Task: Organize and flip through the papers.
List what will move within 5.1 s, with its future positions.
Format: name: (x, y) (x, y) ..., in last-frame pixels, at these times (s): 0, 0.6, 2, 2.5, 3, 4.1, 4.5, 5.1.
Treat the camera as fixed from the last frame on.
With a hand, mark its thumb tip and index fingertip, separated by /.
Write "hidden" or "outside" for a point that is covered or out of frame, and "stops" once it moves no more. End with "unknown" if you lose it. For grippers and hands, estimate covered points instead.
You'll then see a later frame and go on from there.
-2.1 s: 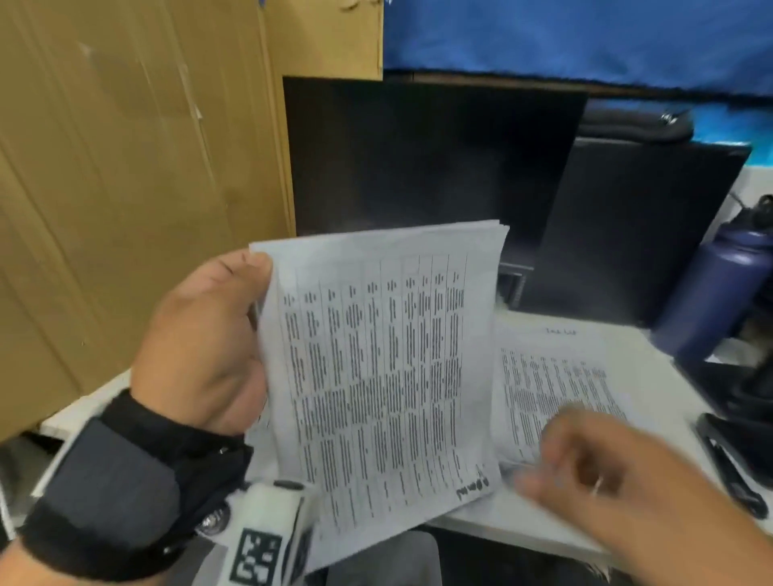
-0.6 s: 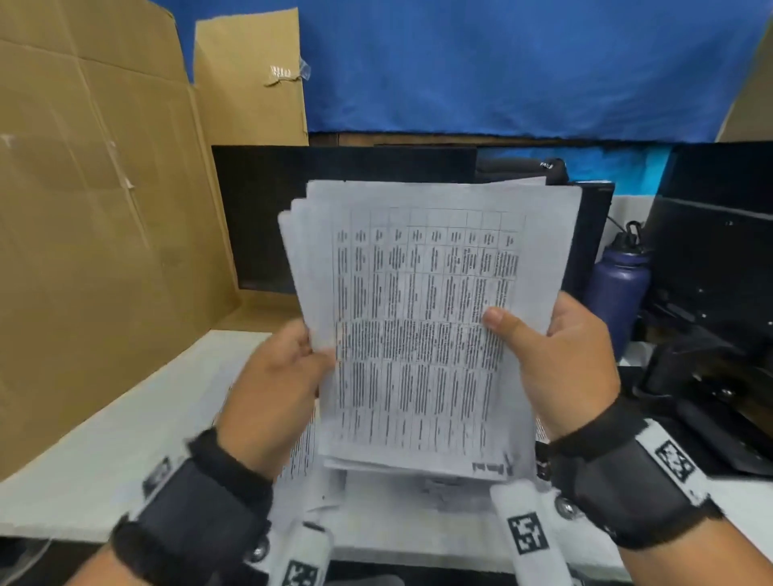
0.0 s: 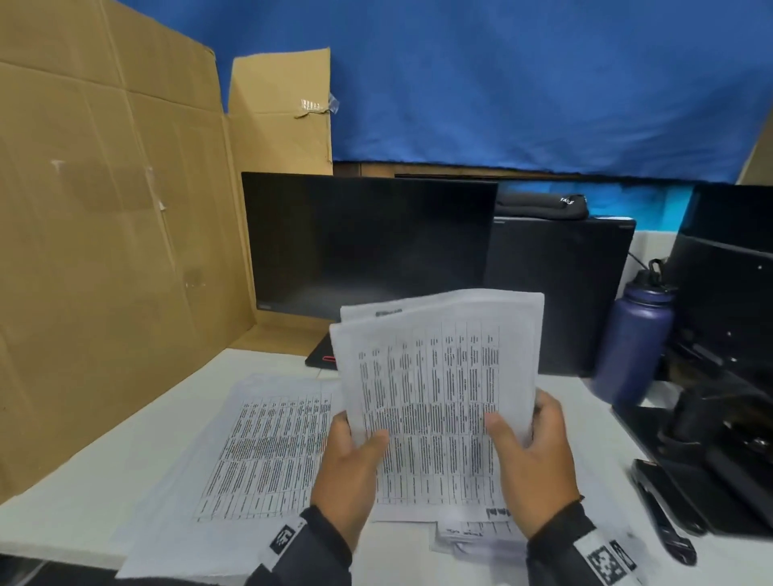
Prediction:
printed paper packet with handwritten heading: (435, 408) (444, 416) (438, 403) (436, 401) (439, 401) (447, 370) (453, 395) (450, 401)
left hand: (386, 431)/(378, 410) (386, 434)/(391, 424) (393, 423)/(373, 410) (368, 387)/(368, 381) (368, 412)/(381, 408) (366, 380)/(385, 378) (389, 413)/(387, 389) (383, 412)/(390, 399)
right hand: (489, 414)/(508, 392) (487, 416)/(489, 405) (495, 379)/(508, 374) (497, 386)/(488, 383) (504, 390)/(486, 371) (498, 360)/(500, 354) (500, 405)/(510, 386) (501, 408)/(498, 387)

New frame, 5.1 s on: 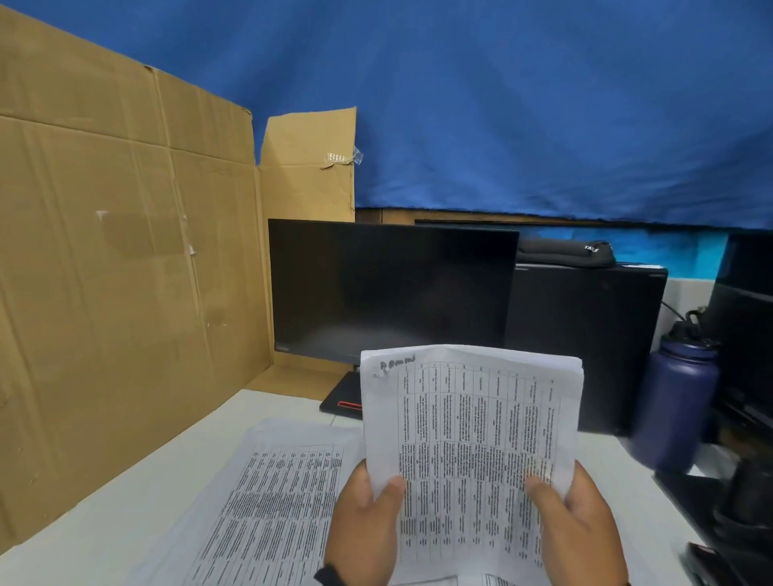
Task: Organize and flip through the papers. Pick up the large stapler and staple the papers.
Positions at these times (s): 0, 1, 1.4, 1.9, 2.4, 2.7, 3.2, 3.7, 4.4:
printed paper packet with handwritten heading: (471, 465) (413, 515) (411, 550) outside outside outside outside outside (387, 496)
large black stapler: (707, 568) outside outside (766, 511) (606, 477) (577, 484) (552, 483) (553, 445) outside
left hand: (398, 474)/(406, 459) (349, 497)/(365, 498) (339, 546)/(348, 542) (376, 559)/(377, 573) (386, 561)/(382, 581) (393, 576)/outside outside outside (327, 524)/(343, 504)
right hand: (529, 476)/(525, 452) (563, 496)/(576, 482) (671, 556)/outside (736, 451)/(710, 443) (651, 423)/(602, 410) (652, 470)/(544, 432) (597, 446)/(533, 425) (533, 402)/(527, 428) (685, 560)/outside

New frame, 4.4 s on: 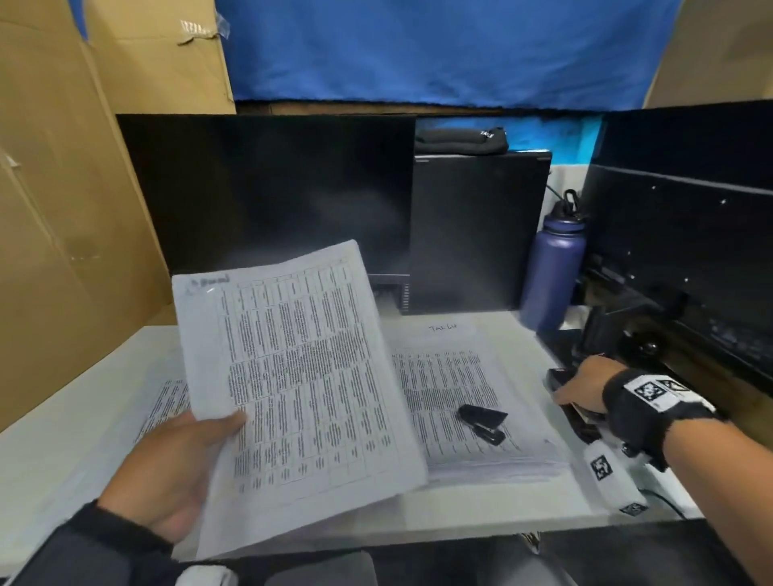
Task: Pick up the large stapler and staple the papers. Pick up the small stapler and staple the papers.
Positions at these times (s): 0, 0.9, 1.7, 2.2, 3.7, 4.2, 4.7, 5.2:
printed paper packet with handwritten heading: (296, 387) (465, 388) (405, 385) stops
printed paper packet with tables: (157, 411) (157, 411) (157, 411) (159, 442) (190, 364) (246, 396) (315, 453) (331, 518)
small black stapler: (482, 423) (567, 373) (540, 375) (525, 377) (312, 357) (382, 402) (460, 453) (410, 453)
left hand: (242, 423)/(258, 404) (397, 404)/(402, 392) (148, 450)/(138, 442) (97, 485)/(93, 450) (133, 344)/(138, 319) (198, 344)/(223, 330) (235, 368)/(253, 369) (323, 424)/(340, 419)
right hand: (548, 387)/(576, 400) (563, 375)/(568, 365) (542, 399)/(553, 395) (512, 367)/(517, 372) (291, 379)/(301, 379) unknown

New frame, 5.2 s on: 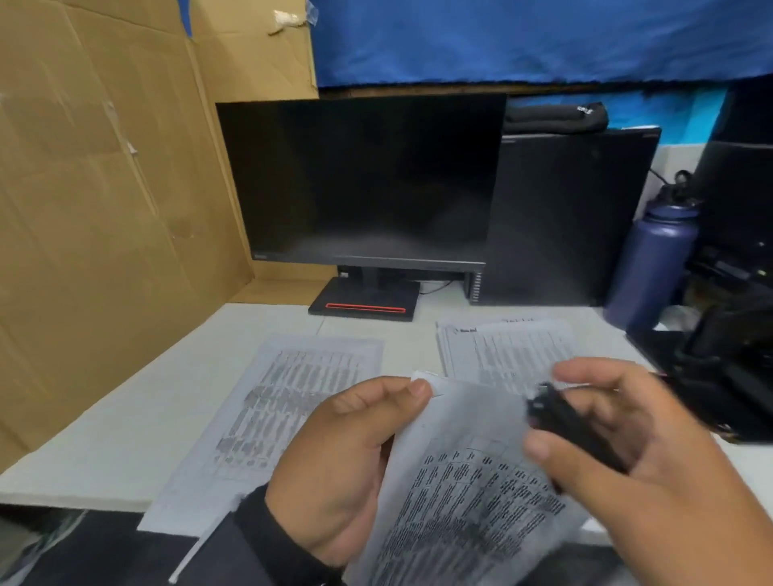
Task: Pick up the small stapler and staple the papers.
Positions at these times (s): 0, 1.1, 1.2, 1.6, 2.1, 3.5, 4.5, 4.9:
printed paper packet with tables: (471, 495) (478, 543) (478, 544) (484, 554) (491, 557) (491, 563) (458, 522) (440, 502)
small black stapler: (570, 435) (499, 470) (498, 468) (501, 472) (518, 493) (477, 483) (558, 366) (560, 406)
left hand: (430, 401)/(441, 399) (482, 425)/(466, 459) (475, 423)/(466, 455) (464, 404)/(458, 440) (476, 413)/(466, 453) (443, 408)/(464, 412) (388, 389)/(402, 402) (369, 377)/(385, 395)
right hand: (499, 473)/(533, 394) (464, 465)/(495, 454) (464, 470)/(494, 452) (462, 461)/(489, 455) (464, 454)/(495, 451) (461, 457)/(478, 436) (543, 361)/(571, 354) (549, 332)/(565, 336)

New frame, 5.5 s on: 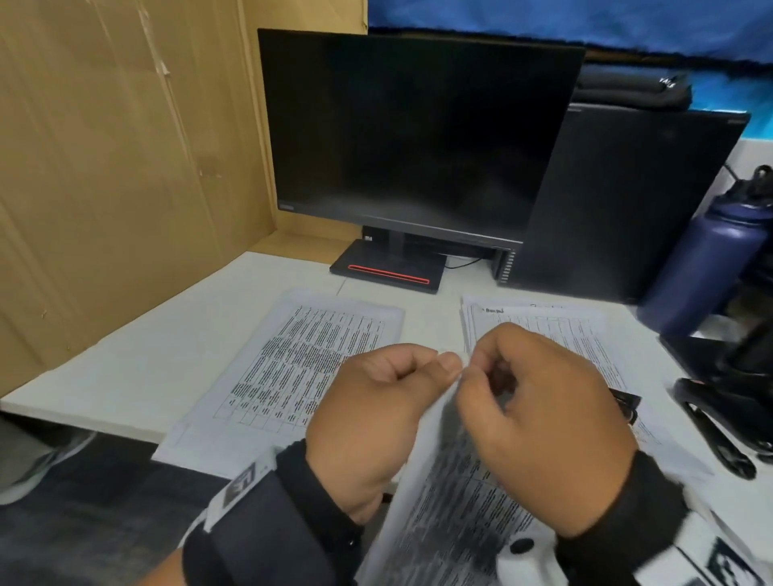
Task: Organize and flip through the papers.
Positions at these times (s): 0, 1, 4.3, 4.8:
printed paper packet with tables: (447, 501) (440, 494) (412, 379) (503, 373)
left hand: (460, 356)/(462, 382) (458, 345)/(454, 361) (290, 220)/(312, 216) (403, 336)/(413, 313)
right hand: (468, 373)/(476, 390) (477, 347)/(491, 353) unknown

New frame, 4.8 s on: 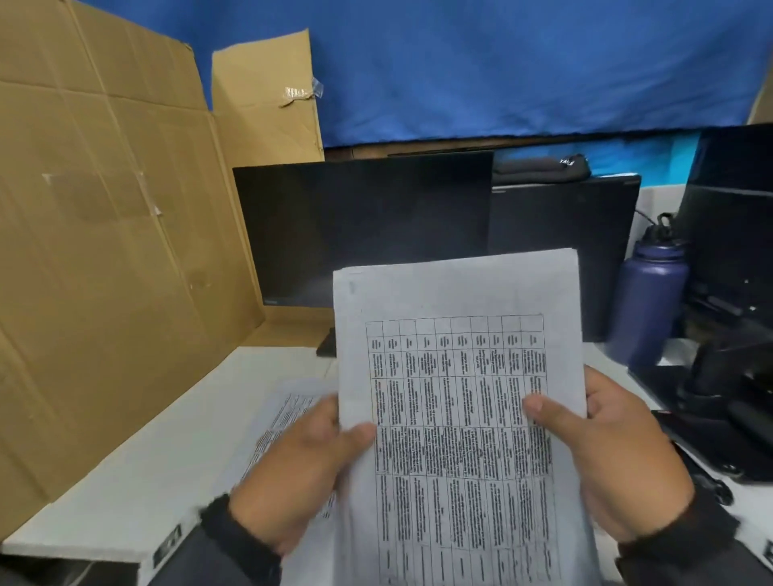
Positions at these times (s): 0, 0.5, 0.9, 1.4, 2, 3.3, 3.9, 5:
printed paper packet with tables: (461, 441) (479, 397) (468, 323) (460, 363) (452, 338) (465, 353) (465, 360) (395, 369)
left hand: (371, 420)/(379, 396) (393, 401)/(399, 367) (375, 373)/(395, 344) (406, 417)/(410, 423) (355, 366)/(365, 391) (387, 362)/(385, 321) (401, 341)/(409, 324) (309, 328)/(331, 321)
right hand: (523, 399)/(520, 372) (534, 391)/(536, 366) (546, 354)/(540, 322) (536, 400)/(527, 392) (515, 367)/(572, 257) (549, 338)/(547, 319) (542, 328)/(526, 324) (619, 319)/(619, 335)

